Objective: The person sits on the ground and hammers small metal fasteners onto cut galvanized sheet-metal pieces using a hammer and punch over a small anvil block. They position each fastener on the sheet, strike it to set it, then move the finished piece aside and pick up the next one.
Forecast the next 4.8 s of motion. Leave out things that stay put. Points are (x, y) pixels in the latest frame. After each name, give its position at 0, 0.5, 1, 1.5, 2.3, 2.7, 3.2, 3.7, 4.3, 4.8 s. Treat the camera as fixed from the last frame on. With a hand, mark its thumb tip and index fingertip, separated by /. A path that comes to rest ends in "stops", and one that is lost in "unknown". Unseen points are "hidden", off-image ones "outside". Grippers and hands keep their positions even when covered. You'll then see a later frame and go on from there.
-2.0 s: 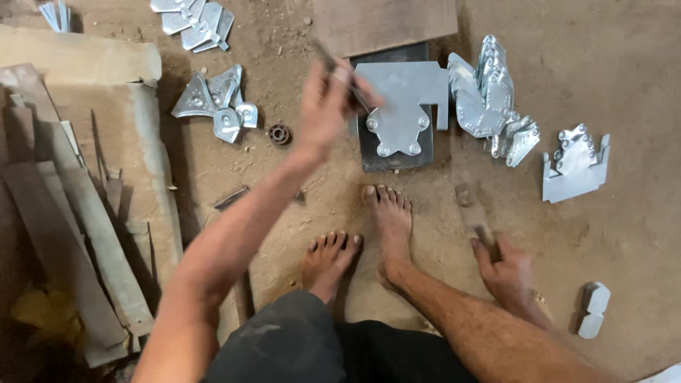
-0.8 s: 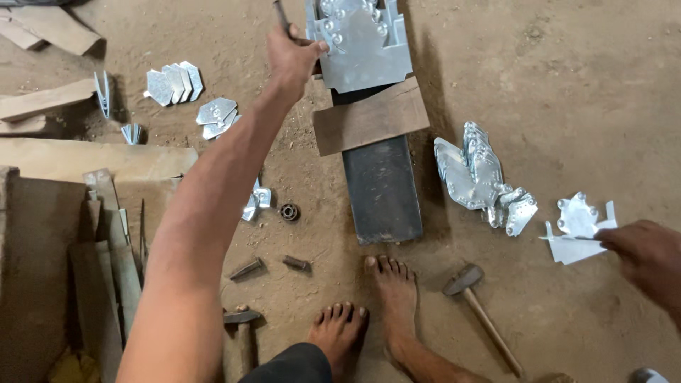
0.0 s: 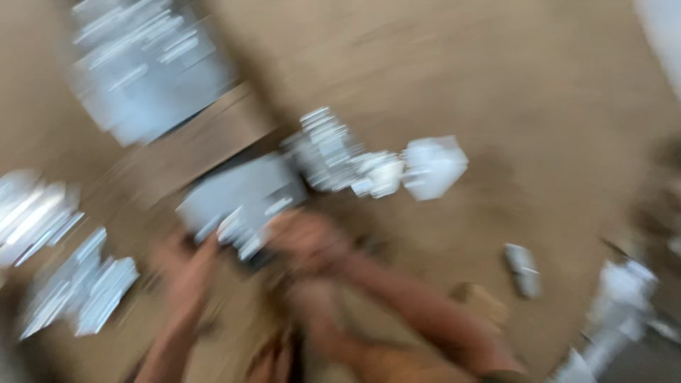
steel punch: hidden hidden (262, 186) (275, 197) (254, 198) (285, 219) (281, 225) (243, 234) (253, 235) (201, 213)
wooden-handled hammer: (397, 275) (397, 275) (370, 258) (328, 198) (367, 249) (350, 243) (344, 235) (349, 247) (444, 246) (345, 240)
left hand: (215, 233)/(198, 232) (186, 223)/(164, 211) (262, 201)/(269, 187) (267, 206)/(274, 191) (259, 215)/(263, 199) (273, 234)/(280, 217) (269, 236)/(279, 216) (239, 250)/(243, 232) (242, 254)/(246, 236) (210, 226)/(213, 215)
right hand: (291, 251)/(269, 241) (345, 255)/(349, 238) (372, 270)/(378, 266) (338, 221)/(340, 213) (367, 265)/(374, 277) (351, 258)/(357, 265) (342, 264)/(348, 266) (359, 268)/(368, 281) (277, 288)/(269, 278) (360, 264)/(369, 276)

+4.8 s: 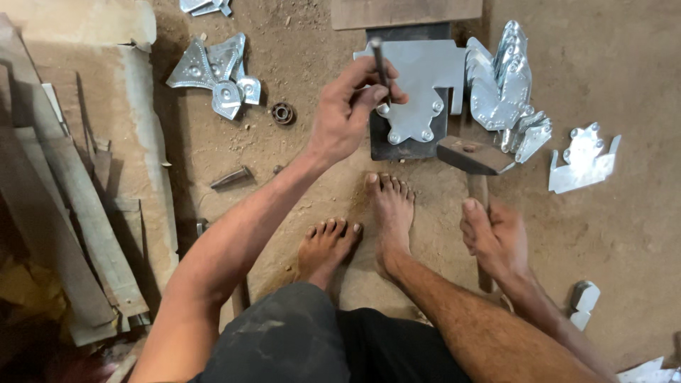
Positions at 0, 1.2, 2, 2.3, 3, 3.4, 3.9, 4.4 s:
steel punch: (381, 70) hidden outside outside (328, 51) (465, 69) (474, 99) (466, 76)
wooden-handled hammer: (478, 186) (470, 233) (470, 233) (470, 233) (467, 229) (466, 227) (573, 188) (525, 179)
lobed galvanized sheet piece: (415, 83) (415, 83) outside outside outside hidden hidden hidden
lobed galvanized sheet piece: (583, 162) (583, 162) (589, 179) (589, 128) (422, 85) (426, 80) stops
left hand: (379, 91)/(392, 81) (349, 104)/(356, 91) outside outside (366, 85)/(338, 72) (455, 90)/(477, 79) (450, 108)/(475, 94) (453, 90)/(471, 82)
right hand: (469, 216)/(469, 232) (493, 220)/(504, 211) (601, 160)/(601, 151) (593, 164)/(584, 164) (441, 175)/(445, 160) (460, 231)/(474, 224) (516, 202)/(516, 194) (512, 202)/(510, 219)

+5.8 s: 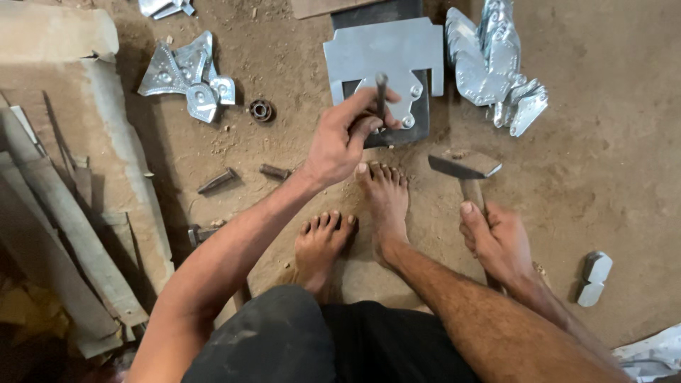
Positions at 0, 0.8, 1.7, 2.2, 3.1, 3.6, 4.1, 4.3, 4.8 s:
steel punch: (381, 99) (397, 118) (378, 82) (348, 58) outside (306, 103) (303, 90) outside outside
wooden-handled hammer: (471, 191) (562, 204) (621, 125) (494, 177) (462, 204) stops
lobed galvanized sheet piece: (385, 66) (385, 66) (385, 66) (385, 66) outside (395, 78) (394, 76) outside outside
flat wooden board: (330, 6) (330, 6) (330, 6) (330, 6) (330, 6) (330, 6) (330, 6) (330, 6) outside
left hand: (373, 118)/(396, 97) (365, 133)/(396, 111) (361, 95)/(378, 77) (350, 74)/(357, 53) outside (341, 94)/(322, 85) (343, 87)/(310, 99) outside (359, 38)/outside
right hand: (463, 212)/(464, 229) (376, 184)/(371, 168) (374, 188)/(372, 170) (483, 198)/(485, 217) outside (445, 82)/(444, 82) (443, 77)/(448, 80) outside outside

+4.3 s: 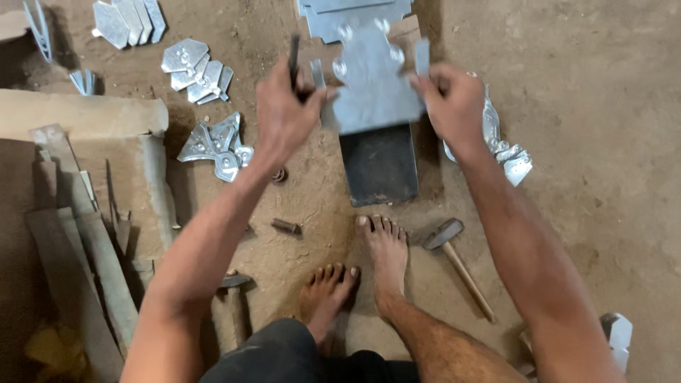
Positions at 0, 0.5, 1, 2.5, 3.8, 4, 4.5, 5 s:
steel punch: (294, 62) (334, 78) (351, 184) (310, 167) (340, 132) (353, 137) (362, 144) (368, 137)
wooden-handled hammer: (455, 261) (455, 261) (455, 261) (455, 261) (404, 188) (448, 210) (475, 183) (455, 159)
lobed galvanized sheet piece: (370, 83) (357, 64) (384, 162) (386, 168) stops
flat wooden board: (406, 38) (394, 52) (415, 159) (414, 195) stops
left hand: (331, 92)/(304, 90) (356, 120)/(326, 60) (365, 204)/(353, 162) (349, 182)/(315, 144) (338, 134)/(339, 117) (355, 148)/(359, 134) (354, 154)/(362, 137) (356, 155)/(364, 137)
right hand: (413, 80)/(422, 85) (399, 57)/(415, 33) (428, 164)/(437, 153) (454, 176)/(459, 170) (407, 215)/(419, 208) (444, 234)/(452, 236) (488, 224)/(495, 231) (458, 183)/(469, 187)

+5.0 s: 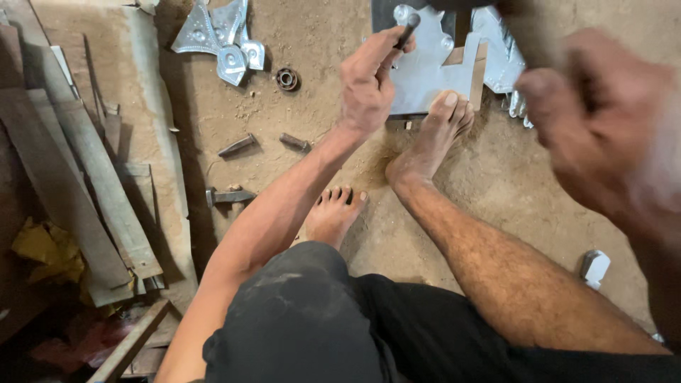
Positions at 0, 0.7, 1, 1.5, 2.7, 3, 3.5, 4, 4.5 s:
steel punch: (406, 32) (408, 32) (409, 32) (409, 38) (414, 48) (415, 55) (417, 66) (421, 68) (421, 75)
wooden-handled hammer: (532, 43) (558, 35) (552, 38) (540, 33) (495, 55) (491, 49) (488, 63) (526, 93) (559, 108)
left hand: (387, 56)/(403, 29) (390, 54)/(407, 31) (390, 54)/(408, 34) (390, 53)/(406, 34) (391, 64)/(413, 53) (387, 74)/(412, 61) (386, 80)/(415, 65) (392, 81)/(420, 69) (396, 85)/(417, 77)
right hand: (526, 77)/(531, 87) (517, 58)/(520, 73) (517, 76)/(527, 87) (512, 72)/(518, 76) (515, 94)/(524, 97) (504, 94)/(524, 96) (524, 114)/(538, 122) (511, 118)/(527, 122) (528, 129)/(543, 144)

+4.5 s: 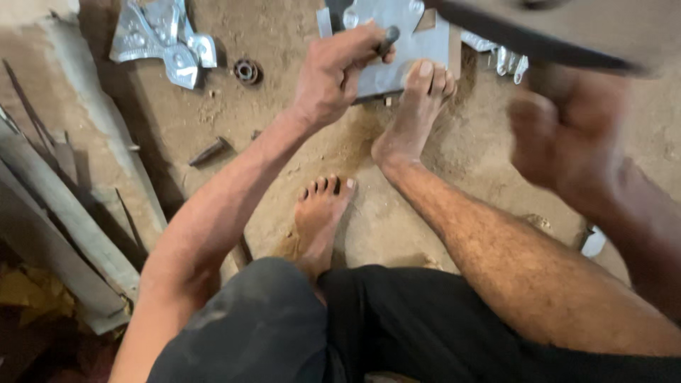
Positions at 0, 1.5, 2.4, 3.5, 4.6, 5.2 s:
steel punch: (387, 40) (225, 1) hidden outside outside (389, 6)
wooden-handled hammer: (548, 59) (476, 134) (457, 141) outside (513, 1) outside
lobed galvanized sheet piece: (400, 49) (400, 49) (385, 28) (390, 35) stops
flat wooden board: (455, 48) (455, 48) (428, 9) (424, 18) stops
left hand: (362, 56)/(382, 44) (299, 20)/(272, 1) (357, 98)/(323, 29) (353, 6)/outside (363, 18)/outside (363, 25)/(387, 4)
right hand: (515, 88)/(533, 102) (471, 154)/(486, 155) (443, 39)/outside (562, 79)/(534, 99) (520, 77)/(520, 103) (551, 79)/(543, 107)

